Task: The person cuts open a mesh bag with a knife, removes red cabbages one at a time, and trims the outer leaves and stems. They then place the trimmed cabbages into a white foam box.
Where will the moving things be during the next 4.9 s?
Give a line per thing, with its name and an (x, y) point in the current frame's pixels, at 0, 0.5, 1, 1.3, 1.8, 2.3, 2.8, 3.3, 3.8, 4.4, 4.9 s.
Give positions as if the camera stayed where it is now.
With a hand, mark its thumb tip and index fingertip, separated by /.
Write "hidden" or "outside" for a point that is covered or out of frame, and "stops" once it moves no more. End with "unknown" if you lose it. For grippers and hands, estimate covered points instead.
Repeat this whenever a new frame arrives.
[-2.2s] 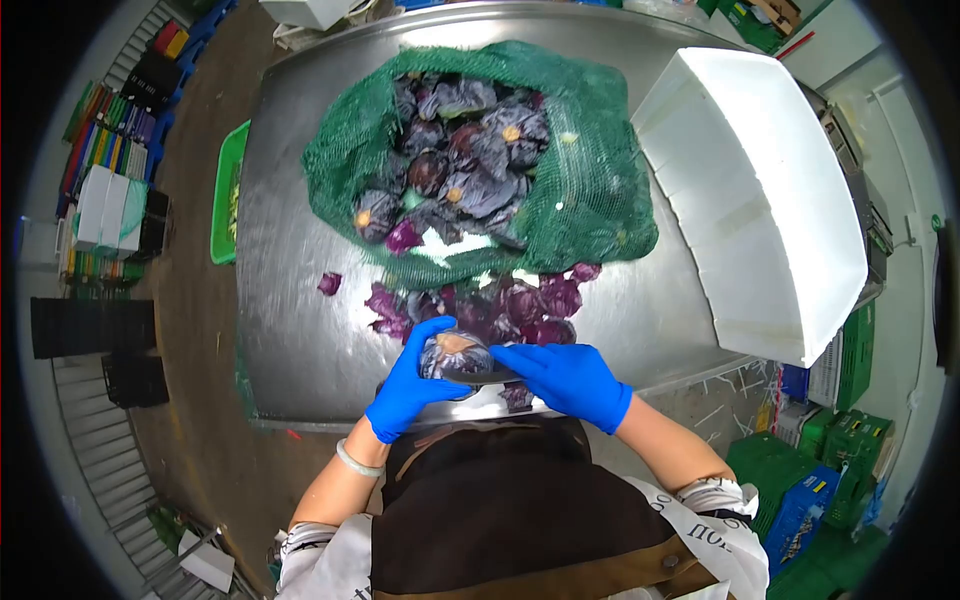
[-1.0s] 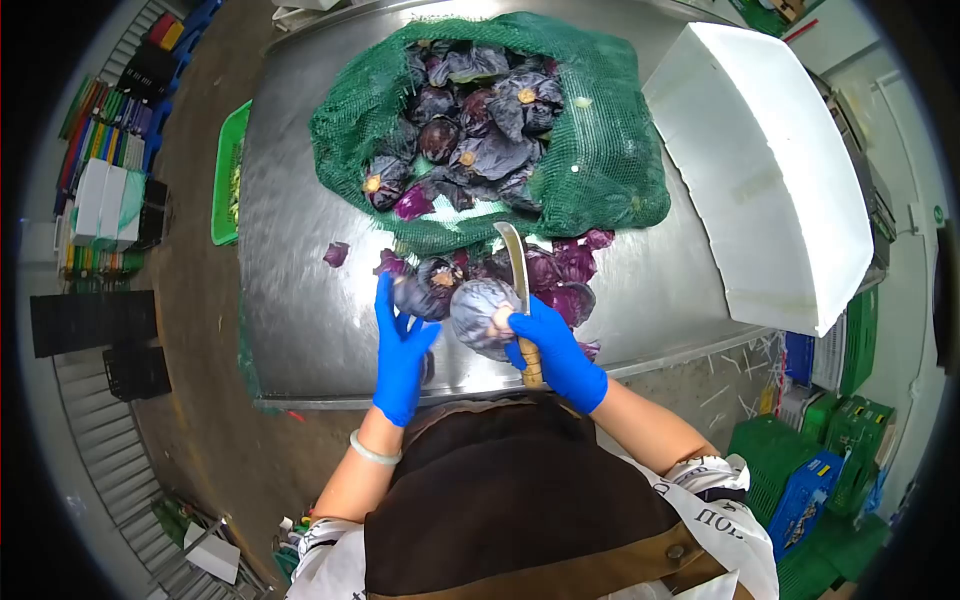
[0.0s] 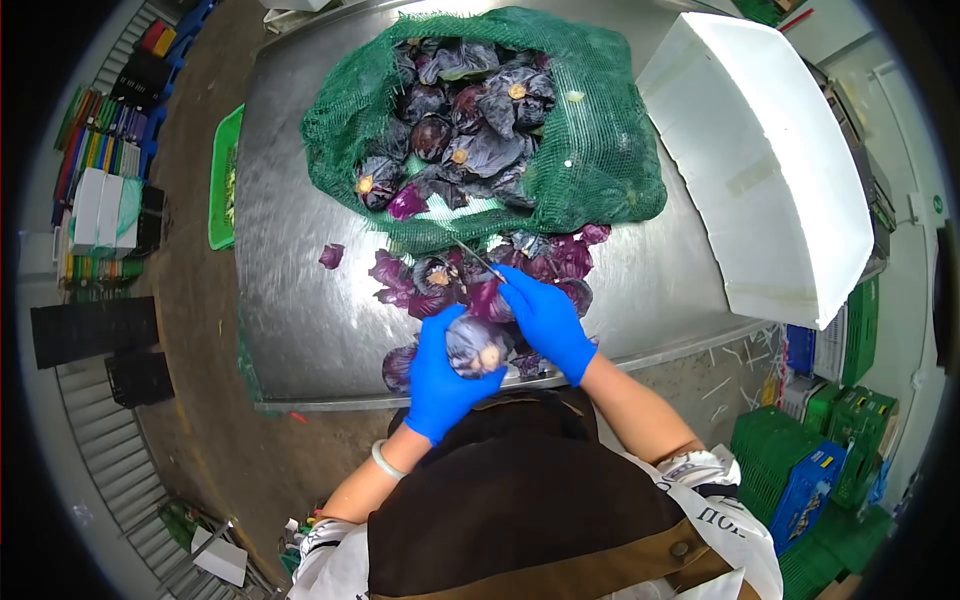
curved knife with wooden handle: (483, 264) (495, 273) (467, 325) (480, 312) (501, 292) (532, 279) (519, 274) (490, 299) (539, 271) (861, 246) (840, 208)
red cabbage: (475, 346) (453, 336) (450, 330) (461, 332) (458, 325) (473, 304) (474, 311) (469, 321) (451, 309) (839, 223) hidden
left hand: (493, 369)/(461, 310) (462, 373)/(437, 287) (477, 349)/(449, 298) (488, 360)/(449, 301) (478, 368)/(432, 277) (496, 349)/(449, 266) (493, 356)/(459, 271) (492, 345)/(463, 281) (434, 345)/(446, 263) (510, 152)/(495, 110) (511, 101)/(509, 90)
right hand: (499, 291)/(497, 265) (486, 312)/(484, 260) (487, 346)/(468, 308) (486, 319)/(477, 292) (486, 317)/(485, 297) (500, 349)/(499, 266) (493, 340)/(504, 294) (502, 331)/(501, 302) (531, 311)/(537, 270) (842, 232)/(841, 238) (824, 223)/(836, 206)

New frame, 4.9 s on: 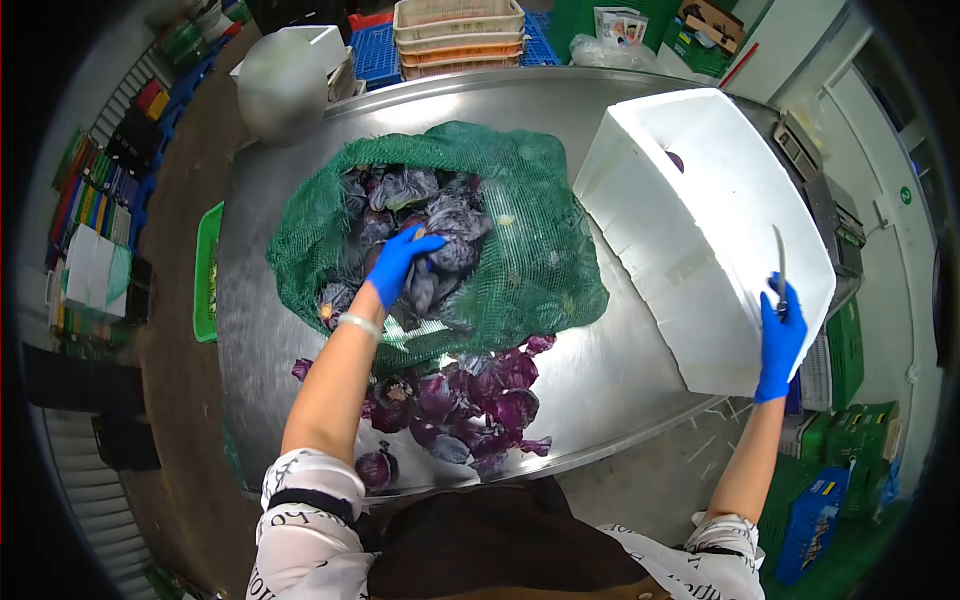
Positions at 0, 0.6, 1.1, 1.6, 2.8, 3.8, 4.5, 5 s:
curved knife with wooden handle: (782, 277) (470, 394) (456, 374) hidden hidden hidden (470, 384) (466, 414)
red cabbage: (453, 232) (433, 432) (419, 445) (416, 438) (369, 462) (402, 450) (421, 468) (420, 441)
pile of loose cabbage leaves: (468, 400) (468, 400) (468, 400) (468, 400) (459, 415) (317, 412) stops
left hand: (439, 240)/(442, 224) (403, 426)/(392, 402) (433, 466)/(399, 421) (432, 455)/(393, 424) (358, 486)/(351, 437) (417, 471)/(388, 426) (430, 496)/(403, 436) (423, 463)/(407, 422)
right hand: (765, 298)/(777, 276) (455, 415)/(454, 404) (459, 383)/(468, 371) (461, 451)/(455, 439) (519, 403)/(510, 379) (444, 457)/(424, 435) (471, 409)/(475, 399) (445, 439)/(446, 425)

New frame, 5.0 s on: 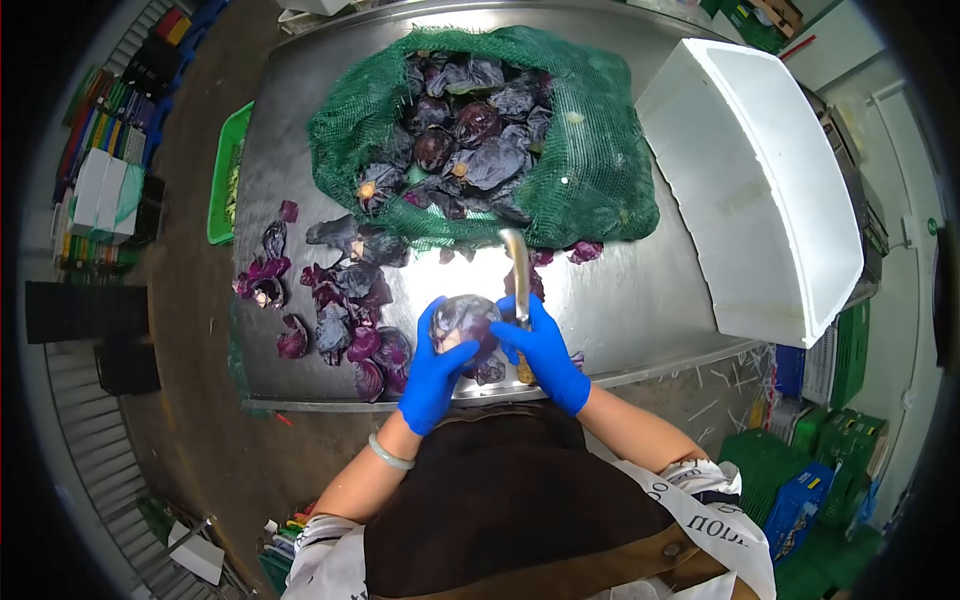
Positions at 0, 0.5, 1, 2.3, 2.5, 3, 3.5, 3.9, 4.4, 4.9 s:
curved knife with wooden handle: (522, 300) (507, 296) (490, 292) (505, 270) (506, 289) (510, 345) (542, 300) (562, 298) (580, 249) (592, 290)
red cabbage: (465, 328) (477, 352) (456, 341) (491, 356) (458, 331) (495, 350) (545, 381) (521, 362) (501, 333) (555, 316)
left hand: (474, 348)/(454, 305) (494, 381)/(472, 338) (465, 372)/(452, 295) (516, 384)/(474, 325) (481, 348)/(440, 303) (529, 367)/(482, 323) (575, 403)/(517, 350) (561, 387)/(490, 328) (531, 372)/(478, 287) (532, 331)/(528, 294)
right hand: (496, 325)/(496, 312) (495, 335)/(482, 312) (484, 343)/(488, 305) (516, 289)/(508, 261) (515, 315)/(498, 279) (548, 364)/(519, 328) (559, 325)/(547, 301) (567, 338)/(563, 292) (574, 282)/(578, 278) (581, 298)/(558, 310)

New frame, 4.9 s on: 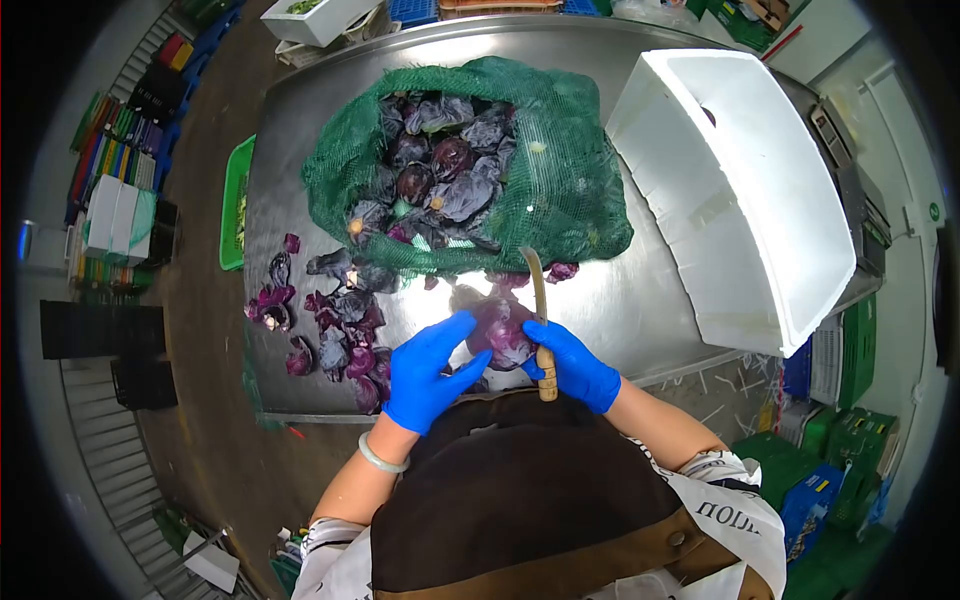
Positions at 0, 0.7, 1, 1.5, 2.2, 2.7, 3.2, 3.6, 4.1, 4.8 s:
curved knife with wooden handle: (540, 315) (552, 309) (517, 297) (544, 312) (780, 233) (734, 224) (499, 293) (491, 370) (567, 321) (458, 317)
red cabbage: (506, 339) (499, 340) (495, 363) (504, 333) (774, 247) hidden hidden hidden hidden hidden
red cabbage: (451, 157) (451, 157) (451, 157) (451, 157) (451, 157) (465, 165) (475, 304) (463, 370) (457, 400) (443, 327)
left hand: (480, 354)/(471, 322) (434, 323)/(462, 309) (502, 382)/(486, 318) (528, 380)/(469, 279) (443, 189)/(427, 163) (470, 160)/(457, 144) (478, 343)/(456, 274) (450, 375)/(462, 342) (466, 426)/(440, 368) (458, 339)/(425, 307)
right hand: (527, 323)/(511, 333) (516, 380)/(517, 278) (506, 334)/(510, 312) (534, 337)/(510, 335) (768, 248)/(775, 255) (715, 213)/(722, 187) (488, 329)/(491, 262) (524, 363)/(493, 335) (561, 347)/(556, 326) (483, 341)/(471, 305)

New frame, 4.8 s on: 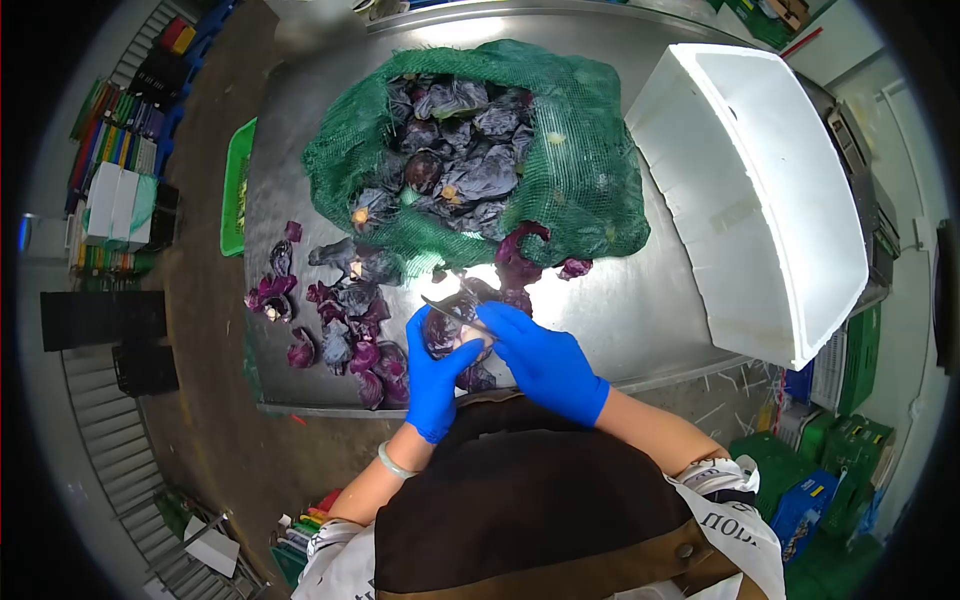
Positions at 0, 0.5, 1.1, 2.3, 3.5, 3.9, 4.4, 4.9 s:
curved knife with wooden handle: (473, 324) (537, 266) (524, 300) (521, 289) (483, 336) (483, 344) (499, 293) (493, 299)
red cabbage: (454, 330) (470, 353) (469, 328) (472, 344) (471, 332) (481, 345) (489, 349) (467, 321)
left hand: (471, 345)/(435, 308) (489, 391)/(453, 314) (483, 355)/(448, 301) (475, 376)/(463, 305) (485, 351)/(470, 301) (491, 354)/(480, 320) (507, 380)/(484, 322) (490, 344)/(451, 285)
right hand: (498, 350)/(486, 312) (530, 295)/(532, 278) (512, 337)/(511, 308) (530, 303)/(533, 281) (521, 342)/(489, 311) (542, 349)/(491, 320) (508, 315)/(509, 297) (495, 336)/(499, 296)

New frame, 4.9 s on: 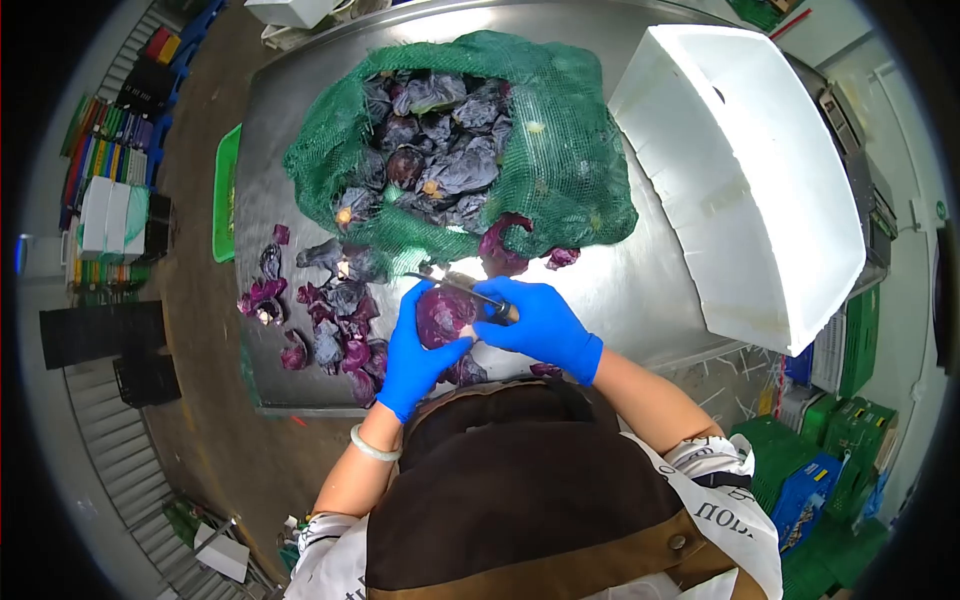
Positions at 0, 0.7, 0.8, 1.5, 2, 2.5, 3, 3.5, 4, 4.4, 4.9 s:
curved knife with wooden handle: (471, 294) (469, 297) (464, 299) (475, 332) (483, 355) (472, 370) (485, 378) (521, 315) (536, 310) (561, 312) (567, 282)
red cabbage: (447, 316) (453, 325) (453, 328) (458, 338) (460, 348) (471, 364) (475, 358) (478, 336) (496, 321) (516, 347) (515, 303)
left hand: (471, 339)/(429, 282) (476, 351)/(442, 294) (476, 351)/(443, 298) (464, 347)/(457, 311) (465, 371)/(460, 325) (480, 377)/(476, 339) (474, 369)/(481, 337) (499, 369)/(465, 291) (480, 353)/(473, 331) (408, 287)/(403, 268) (487, 322)/(476, 284)
right hand: (474, 331)/(479, 290) (475, 341)/(490, 315) (479, 329)/(491, 308) (492, 345)/(499, 326) (502, 352)/(483, 330) (503, 354)/(500, 344) (514, 360)/(496, 344) (507, 340)/(498, 333) (508, 339)/(510, 311) (541, 386)/(518, 295) (528, 355)/(541, 261)

